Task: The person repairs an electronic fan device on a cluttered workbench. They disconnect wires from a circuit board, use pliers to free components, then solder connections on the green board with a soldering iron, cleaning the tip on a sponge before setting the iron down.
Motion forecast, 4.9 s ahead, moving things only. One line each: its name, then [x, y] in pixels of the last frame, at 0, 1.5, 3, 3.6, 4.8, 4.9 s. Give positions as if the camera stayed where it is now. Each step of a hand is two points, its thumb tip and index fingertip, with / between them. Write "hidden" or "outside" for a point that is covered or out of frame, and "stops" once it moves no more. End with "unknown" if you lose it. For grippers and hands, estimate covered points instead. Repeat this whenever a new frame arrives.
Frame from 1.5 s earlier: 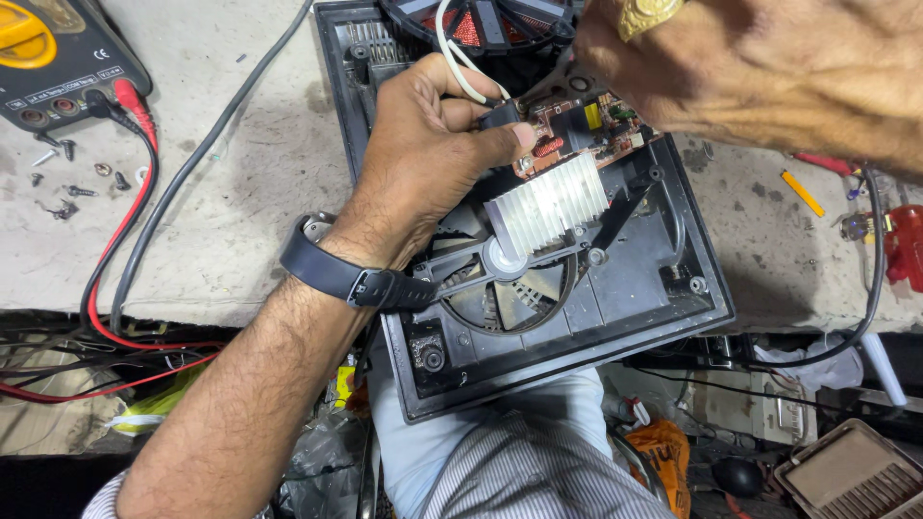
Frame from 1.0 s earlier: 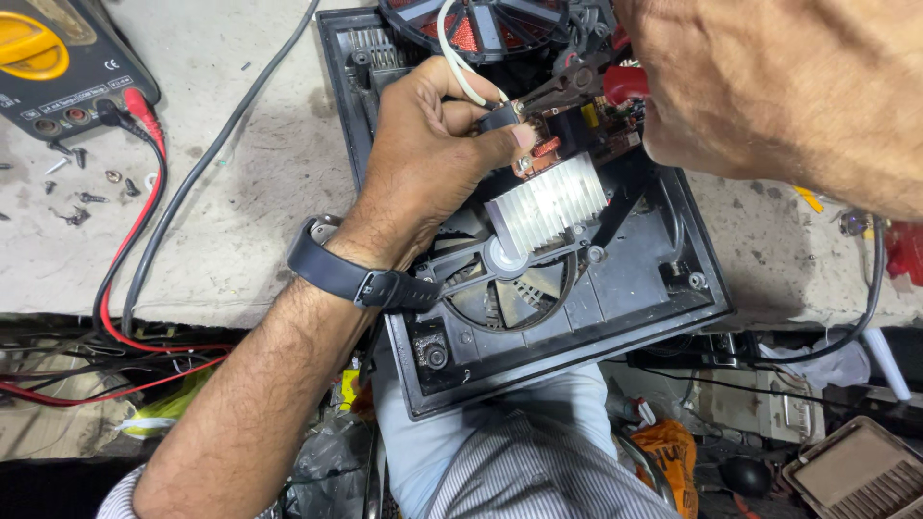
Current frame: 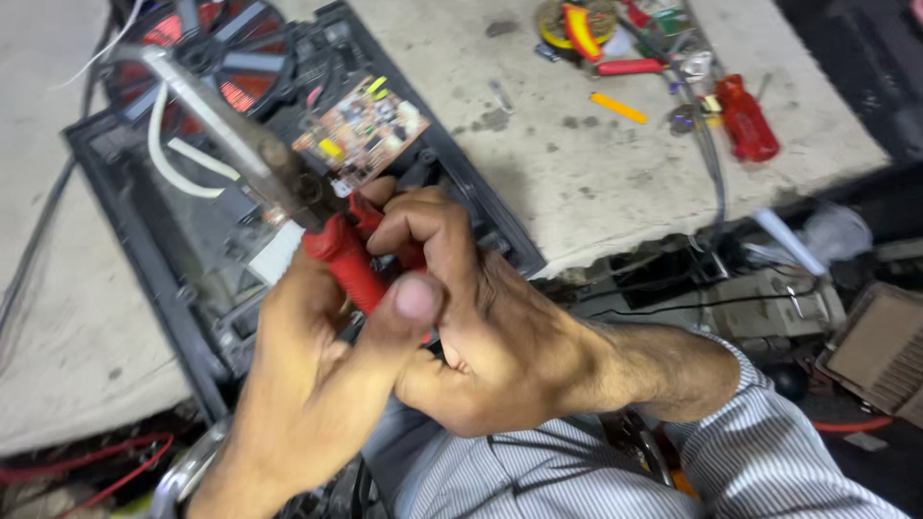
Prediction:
green circuit board with heatsink: [353, 141] [345, 3] [435, 2] outside [405, 12] [402, 10]
red-handled needle-nose pliers: [310, 216] [64, 171] [282, 41] [281, 31] [315, 55] [305, 56]
round copper coil in black frame: [199, 65] [242, 37] [318, 28] [328, 12] [291, 37] [286, 36]
left hand: [402, 288]/[376, 194] [105, 209]/[129, 234] [300, 73]/[319, 121] [304, 68]/[324, 101] [328, 59]/[365, 92] [314, 67]/[358, 91]
right hand: [405, 348]/[396, 223] outside outside outside outside outside

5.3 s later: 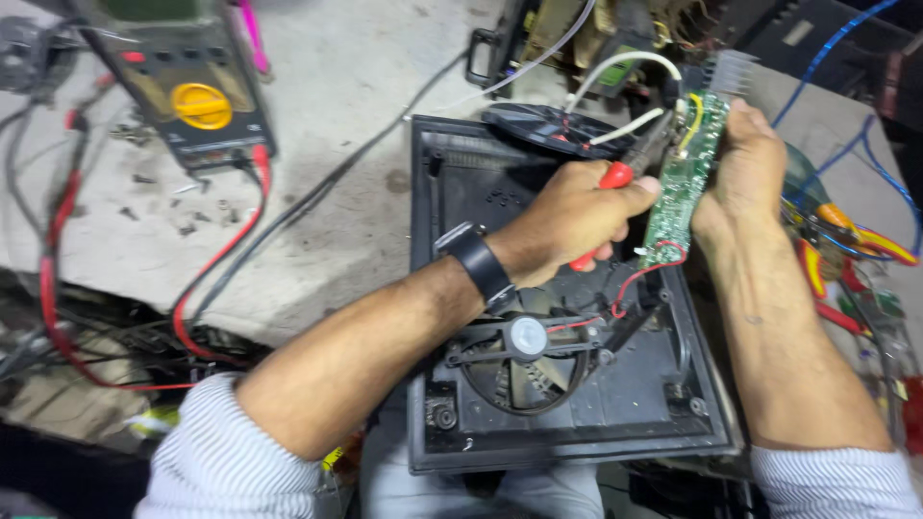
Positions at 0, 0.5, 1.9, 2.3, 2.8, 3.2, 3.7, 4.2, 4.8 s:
green circuit board with heatsink: [688, 170] [675, 175] [703, 169] [707, 170] [699, 172] [668, 170] [668, 179] [694, 181] [705, 173]
red-handled needle-nose pliers: [626, 167] [626, 174] [648, 160] [652, 159] [621, 158] [603, 165] [602, 168] [611, 167] [604, 156]
left hand: [657, 187]/[637, 214] [643, 203]/[640, 225] [638, 202]/[626, 217] [635, 213]/[624, 227] [643, 215]/[617, 223] [636, 216]/[605, 234] [598, 209]/[586, 235] [604, 211]/[594, 238] [589, 203]/[588, 223]
right hand: [742, 85]/[721, 88] [716, 79]/[696, 79] [709, 96]/[680, 88] [716, 96]/[690, 77] [726, 76]/[702, 79] [711, 84]/[697, 96] [694, 81]/[660, 85] [707, 104]/[678, 109] [704, 113]/[674, 105]

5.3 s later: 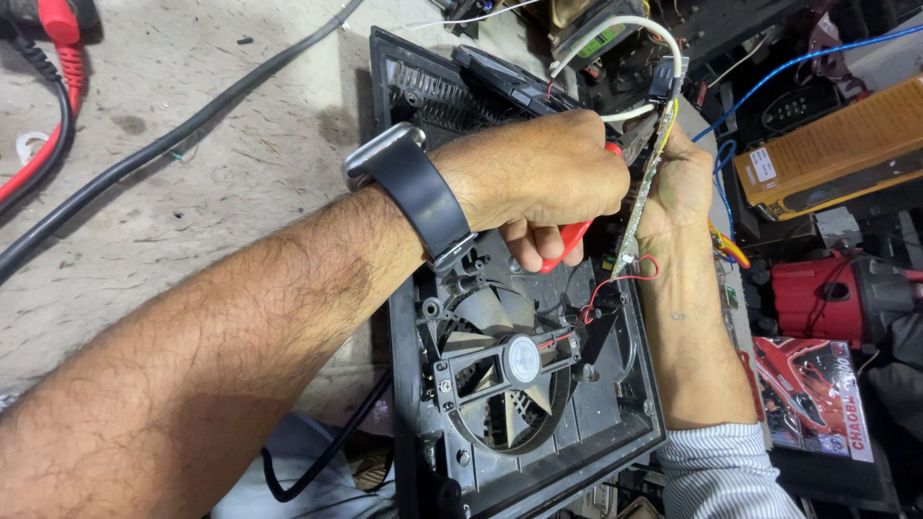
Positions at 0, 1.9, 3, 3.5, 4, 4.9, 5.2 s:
green circuit board with heatsink: [649, 176] [643, 212] [647, 181] [645, 175] [643, 155] [647, 166] [653, 163]
red-handled needle-nose pliers: [619, 150] [567, 187] [604, 166] [600, 152] [614, 144] [607, 163] [615, 159]
round copper coil in black frame: [522, 87] [568, 111] [534, 93] [526, 87] [510, 88] [516, 86] [526, 86]
left hand: [597, 193]/[578, 225] [537, 249]/[529, 229] [581, 208]/[540, 241] [607, 188]/[562, 233] [626, 197]/[585, 237] [593, 209]/[568, 236] [595, 223]/[581, 235]

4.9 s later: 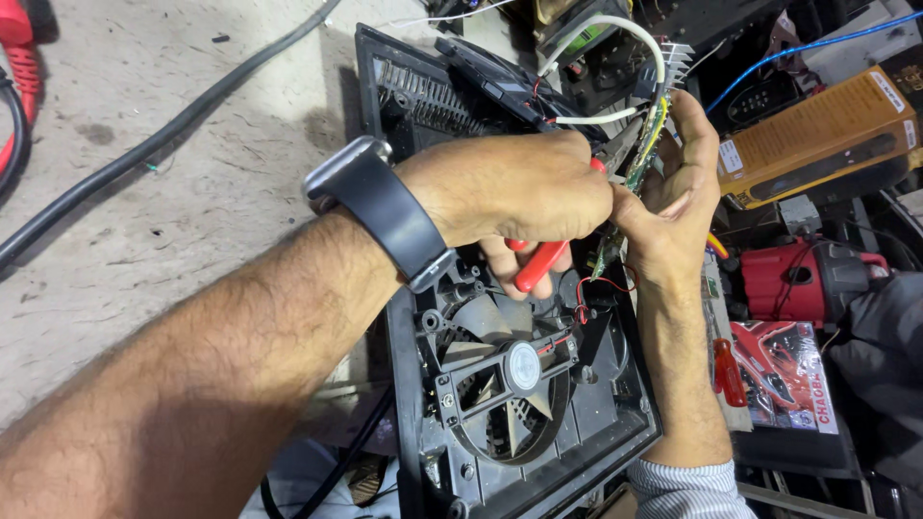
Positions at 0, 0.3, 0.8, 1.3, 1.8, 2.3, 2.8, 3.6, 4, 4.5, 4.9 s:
green circuit board with heatsink: [640, 166] [647, 163] [662, 173] [625, 189] [665, 182] [670, 184] [670, 186] [668, 185] stops
red-handled needle-nose pliers: [604, 164] [613, 161] [596, 164] [551, 156] [577, 174] [584, 176] stops
long screwdriver with translucent red handle: [724, 358] [724, 358] [724, 358] [718, 359] [733, 329] [755, 287] [755, 286] [733, 265] [776, 267] [809, 253] [815, 241]
round copper coil in black frame: [512, 87] [522, 87] [566, 95] [577, 97] stops
left hand: [592, 212]/[564, 238] [595, 226]/[578, 238] [579, 231]/[565, 238] [532, 223]/[529, 214] [562, 241]/[556, 227] [568, 243]/[558, 234] [565, 244]/[557, 235] [565, 248]/[557, 235] stops
right hand: [613, 190]/[678, 101] [603, 188]/[684, 102] [620, 193]/[732, 115] [723, 342]/[740, 350] [726, 318]/[729, 313] [739, 304]/[742, 286] [741, 305]/[746, 289] [738, 287]/[714, 295] [750, 297]/[782, 285] [764, 288]/[798, 260] [760, 280]/[803, 255]

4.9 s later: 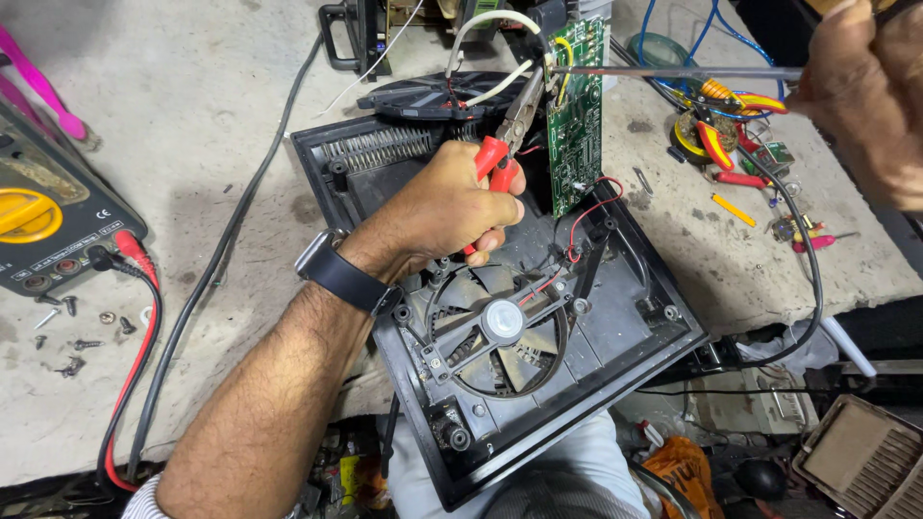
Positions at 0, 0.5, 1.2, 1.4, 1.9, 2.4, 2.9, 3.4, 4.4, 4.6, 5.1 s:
green circuit board with heatsink: [575, 112] [574, 114] [577, 114] [578, 114] [577, 115] [569, 123] [569, 119] [563, 122] [506, 139] [501, 142] [618, 203]
red-handled needle-nose pliers: [503, 148] [500, 146] [505, 148] [507, 149] [509, 150] [503, 153] [488, 150] [477, 153] [441, 295] [453, 299] [619, 123]
long screwdriver with translucent red handle: [793, 74] [802, 69] [810, 88] [812, 96] [754, 109] [748, 118] [744, 210] hidden hidden hidden hidden
round copper coil in black frame: [441, 97] [441, 97] [441, 97] [441, 97] [441, 97] [441, 97] [441, 97] [441, 97] [420, 114] [416, 124] hidden
left hand: [518, 213]/[512, 195] [514, 210]/[507, 196] [527, 213]/[521, 198] [526, 216]/[521, 199] [527, 219]/[522, 198] [519, 216]/[515, 200] [507, 212]/[504, 200] [490, 203]/[504, 194] [470, 358]/[435, 325] [489, 352]/[461, 307] [646, 119]/[674, 102]
right hand: [755, 141]/[802, 90] [767, 133]/[785, 97] [787, 127]/[742, 80] [780, 140]/[747, 95] [770, 135]/[761, 98] [773, 151]/[756, 107] [744, 227]/[746, 195] [628, 154]/[634, 105] [500, 64]/[500, 80] [490, 81]/[491, 94] [642, 244]/[657, 102]

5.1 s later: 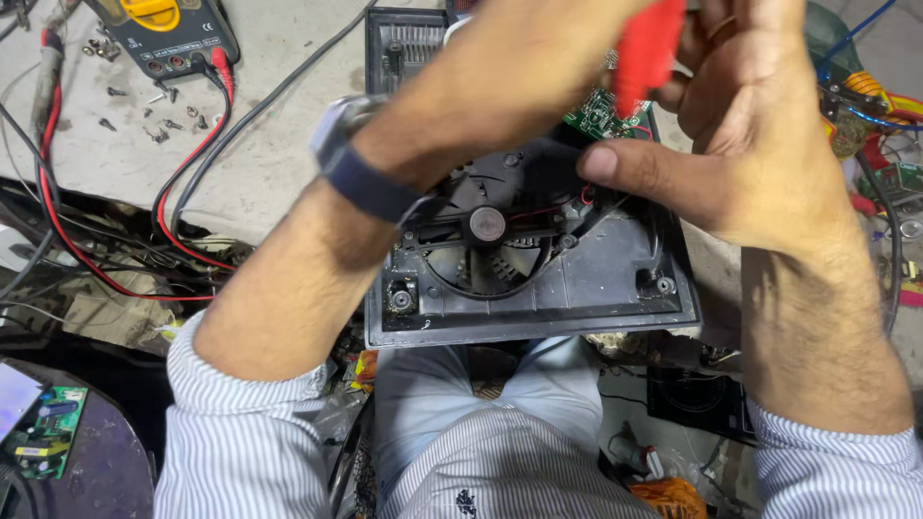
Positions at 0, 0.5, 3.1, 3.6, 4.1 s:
green circuit board with heatsink: [603, 108] [570, 61] hidden [514, 64] [534, 71]
red-handled needle-nose pliers: [649, 36] [739, 139] [728, 139] stops
small pink tool: [909, 298] hidden [904, 309] outside hidden
teal and orange soldering iron: [842, 61] [842, 61] hidden hidden [875, 117]
left hand: [649, 12]/[698, 8] [498, 2]/outside unknown
right hand: [614, 159]/outside [710, 176]/[784, 135] outside outside [886, 106]/[889, 98]

